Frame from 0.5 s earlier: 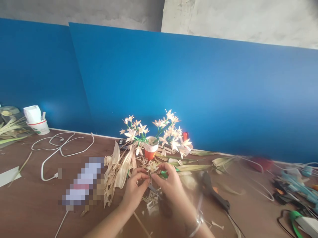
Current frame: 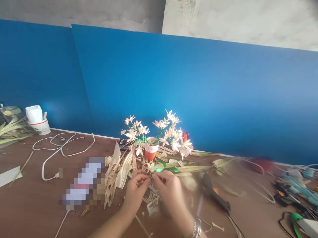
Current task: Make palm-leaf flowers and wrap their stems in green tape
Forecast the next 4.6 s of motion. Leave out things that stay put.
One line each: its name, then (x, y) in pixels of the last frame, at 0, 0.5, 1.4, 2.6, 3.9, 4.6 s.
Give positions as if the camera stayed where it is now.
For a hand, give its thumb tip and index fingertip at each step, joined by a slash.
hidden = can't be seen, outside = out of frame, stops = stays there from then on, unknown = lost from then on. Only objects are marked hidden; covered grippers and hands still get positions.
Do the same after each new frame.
small palm-leaf flower: (151, 169) (150, 168) (164, 161) (155, 164) (156, 163) (153, 161)
strip of green tape: (160, 171) (156, 162) (165, 168) (157, 174) (158, 172) (157, 171)
left hand: (150, 177)/(150, 182) (152, 178)/(152, 180) (165, 169)/(163, 171) (159, 168)/(157, 172) (159, 167)/(158, 172) (158, 165)/(158, 171)
right hand: (155, 175)/(153, 184) (152, 177)/(150, 179) (165, 171)/(164, 171) (161, 173)/(157, 174) (162, 170)/(160, 173) (160, 168)/(159, 173)

